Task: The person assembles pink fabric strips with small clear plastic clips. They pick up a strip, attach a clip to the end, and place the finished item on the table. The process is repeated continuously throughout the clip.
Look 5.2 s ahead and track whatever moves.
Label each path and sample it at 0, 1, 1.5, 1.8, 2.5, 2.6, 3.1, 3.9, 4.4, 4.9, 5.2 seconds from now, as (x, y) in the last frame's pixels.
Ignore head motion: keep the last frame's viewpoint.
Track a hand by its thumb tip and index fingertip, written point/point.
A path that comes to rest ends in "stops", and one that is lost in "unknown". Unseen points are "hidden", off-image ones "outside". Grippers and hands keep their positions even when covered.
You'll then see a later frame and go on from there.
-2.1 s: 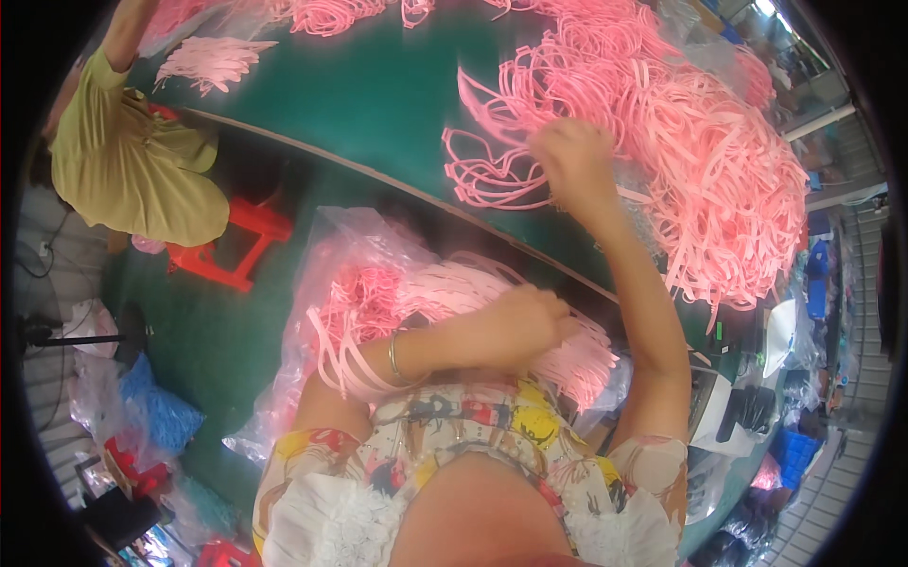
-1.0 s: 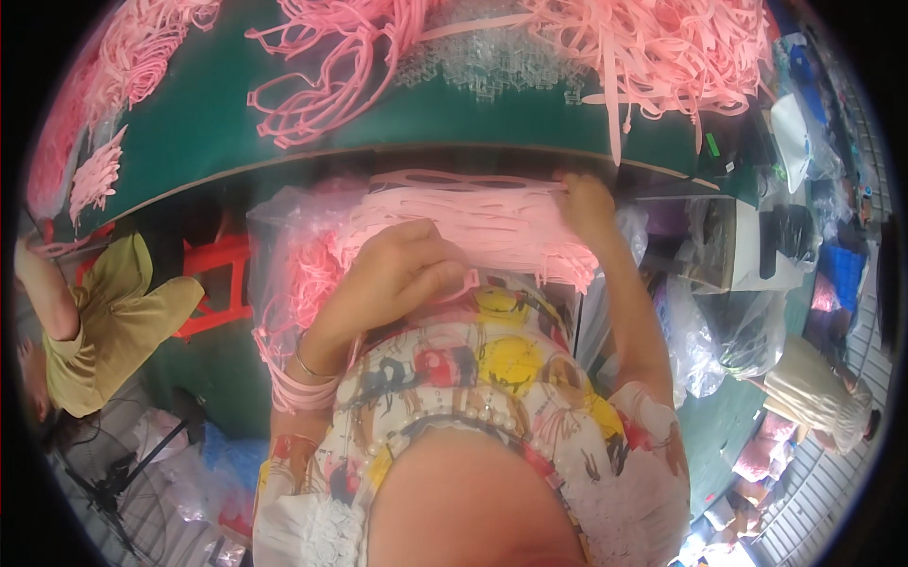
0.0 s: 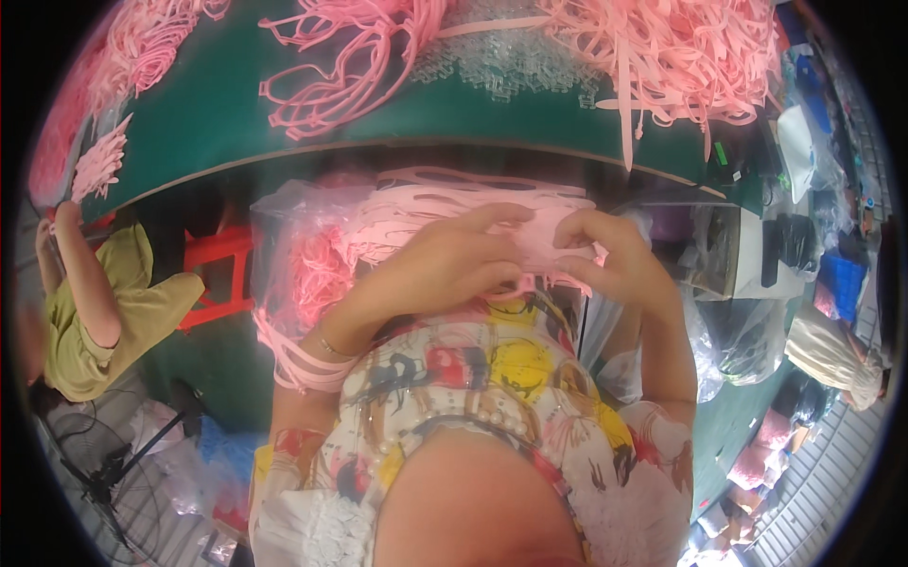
pink plastic goggle frame: (519, 285) (436, 273) (430, 275) (436, 279) (447, 256) (446, 255) (405, 279) hidden hidden hidden hidden
light pink strap: (575, 254) (481, 245) (473, 243) (473, 249) (450, 237) (448, 234) (433, 235) (449, 242) (454, 249) (456, 260) (455, 262)
left hand: (513, 274)/(515, 269) (419, 244)/(437, 245) (411, 238)/(432, 241) (424, 243)/(443, 255) (437, 239)/(442, 235) (431, 228)/(433, 221) (392, 236)/(408, 236) (418, 262)/(421, 266) (417, 272)/(416, 275) (427, 276)/(423, 283) (426, 281)/(431, 282)
right hand: (563, 266)/(564, 241) (494, 241)/(500, 256) (487, 234)/(478, 250) (484, 240)/(475, 256) (457, 240)/(461, 224) (457, 237)/(458, 226) (459, 219)/(456, 220) (476, 226)/(469, 222) (487, 224)/(469, 211) (481, 251)/(473, 226) (485, 245)/(477, 227)

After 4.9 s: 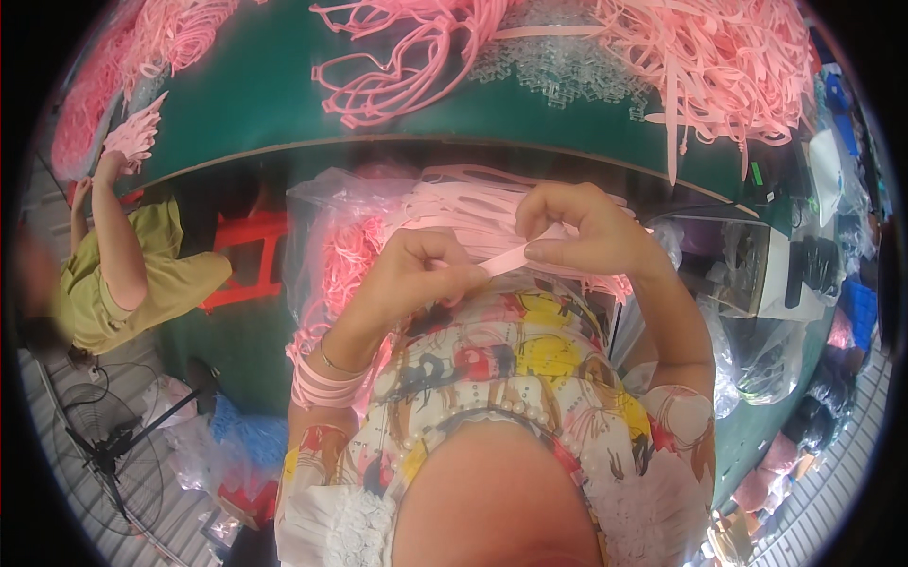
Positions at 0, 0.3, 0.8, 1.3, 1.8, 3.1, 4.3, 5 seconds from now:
light pink strap: (505, 261) (504, 262) (509, 259) (525, 277) (528, 282) (526, 279) (510, 266) (500, 246)
left hand: (475, 275)/(470, 281) (475, 280)/(479, 281) (470, 280)/(474, 282) (499, 295)/(501, 291) (499, 300)/(501, 293) (497, 292)/(500, 287) (485, 266)/(490, 271) (489, 254)/(497, 230)
right hand: (531, 253)/(524, 229) (534, 248)/(527, 229) (539, 235)/(523, 229) (573, 109)/(575, 98) (562, 120)/(563, 105) (589, 108)/(578, 103) (518, 252)/(510, 253) (512, 239)/(521, 251)

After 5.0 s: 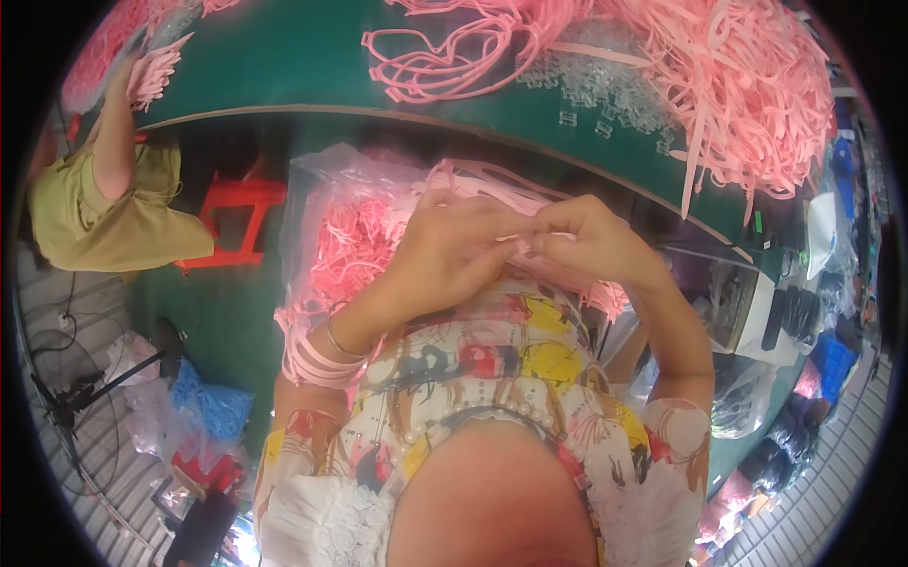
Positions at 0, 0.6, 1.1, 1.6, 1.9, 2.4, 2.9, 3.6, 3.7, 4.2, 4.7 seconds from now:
pink plastic goggle frame: hidden hidden hidden hidden hidden (488, 279) (570, 242) (682, 192) (671, 193) (535, 262) (587, 253)
light pink strap: (522, 248) (520, 226) (523, 240) (514, 239) (518, 257) (507, 244) (506, 213) (538, 233) (531, 237) (473, 196) (540, 205)
small clear plastic clip: (526, 247) (522, 225) (519, 232) (515, 239) (518, 257) (505, 248) hidden hidden hidden hidden hidden
left hand: (511, 254)/(523, 232) (511, 232)/(520, 224) (509, 250)/(508, 233) (498, 241)/(495, 235) (505, 267)/(504, 258) (496, 240)/(500, 257) (467, 185)/(453, 175) (391, 170)/(405, 154) (391, 173)/(414, 157) (485, 182)/(520, 196) (506, 190)/(522, 219)
right hand: (535, 243)/(539, 256) (535, 223)/(535, 219) (532, 246)/(536, 234) (531, 241)/(529, 256) (520, 241)/(520, 259) (513, 244)/(516, 238) (541, 241)/(530, 223) (752, 274)/(734, 263) (732, 275)/(715, 261) (535, 287)/(561, 187) (598, 248)/(579, 215)

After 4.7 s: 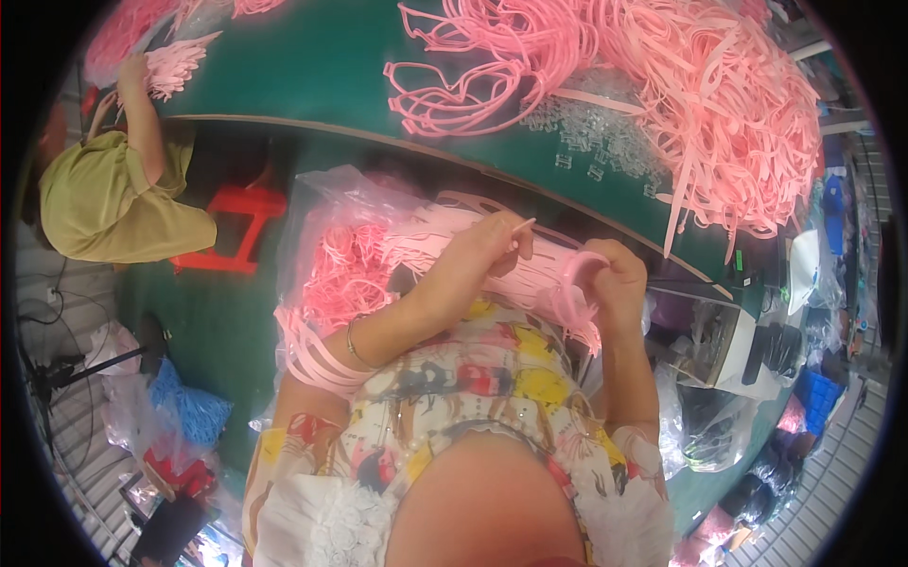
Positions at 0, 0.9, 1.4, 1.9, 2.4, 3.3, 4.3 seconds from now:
pink plastic goggle frame: (573, 283) (564, 271) (556, 272) (548, 251) (571, 272) hidden (553, 244)
light pink strap: (533, 238) (536, 252) (531, 249) (511, 227) (526, 242) (530, 275) (539, 271)
left hand: (504, 222)/(516, 250) (520, 245)/(538, 248) (512, 241)/(537, 247) (521, 235)/(521, 232) (492, 218)/(504, 248) (505, 277)/(493, 283) (539, 211)/(542, 199)
right hand: (584, 279)/(569, 249) (590, 242)/(556, 246) (587, 241)/(552, 250) (555, 247)/(555, 222) (557, 286)/(562, 240) (559, 290)/(559, 292) (564, 291)/(562, 291)

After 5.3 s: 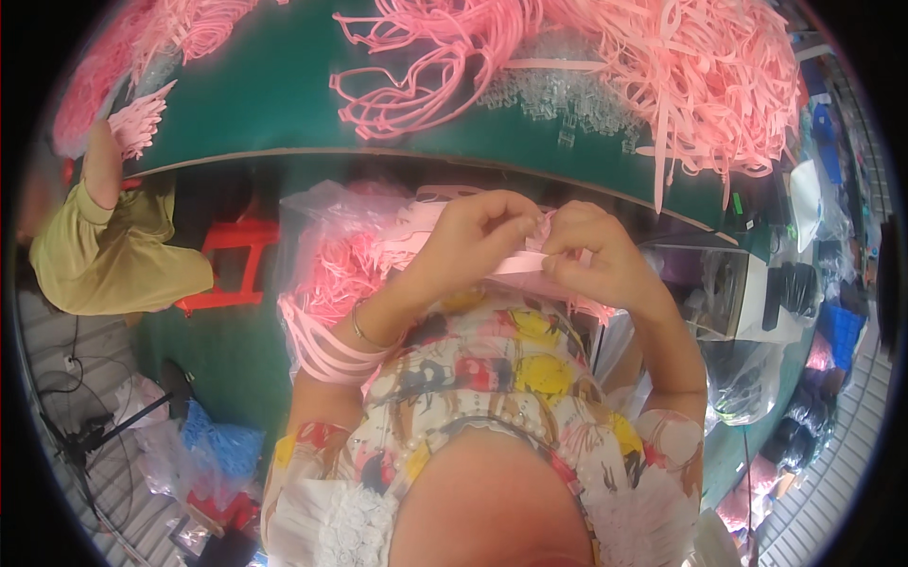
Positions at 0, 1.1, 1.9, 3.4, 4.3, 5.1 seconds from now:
pink plastic goggle frame: hidden hidden hidden hidden (488, 237) (456, 212)
light pink strap: (522, 262) (523, 299) (529, 297) (503, 250) (505, 273) (529, 272)
left hand: (525, 224)/(533, 222) (520, 282)/(531, 269) (528, 297)/(527, 307) (481, 254)/(488, 260) (503, 267)/(500, 274) (512, 269)/(509, 259)
right hand: (551, 268)/(553, 265) (557, 279)/(555, 279) (541, 285)/(543, 279) (497, 267)/(490, 239) (514, 271)/(509, 264) (543, 264)/(531, 254)

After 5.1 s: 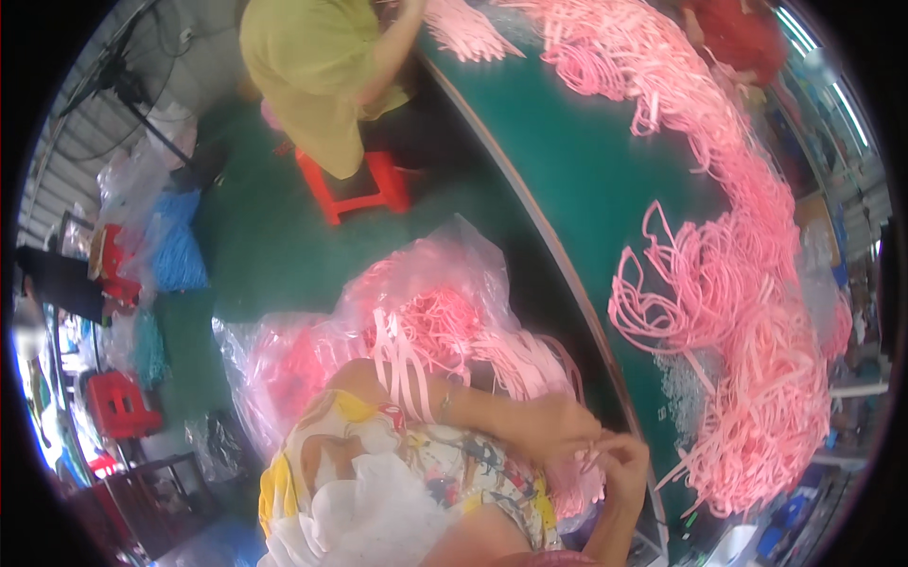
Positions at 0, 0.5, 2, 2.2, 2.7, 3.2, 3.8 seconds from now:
pink plastic goggle frame: (598, 395) (607, 378) hidden hidden hidden hidden hidden
light pink strap: (587, 458) (570, 418) hidden hidden hidden hidden hidden
pink plastic goggle frame: hidden hidden hidden (549, 433) hidden hidden (584, 462)
light pink strap: hidden hidden hidden hidden hidden (607, 438) (617, 511)
left hand: (585, 449)/(587, 442) (576, 400)/(596, 399) (577, 428)/(600, 413) (546, 422)/(559, 421) (546, 459)/(556, 456) (578, 458)/(584, 455) (592, 450)/(594, 454)
right hand: (595, 460)/(595, 449) (539, 443)/(537, 424) (580, 433)/(584, 420) (603, 461)/(606, 455) (602, 461)/(604, 460) (627, 481)/(632, 478) (603, 497)/(613, 483)

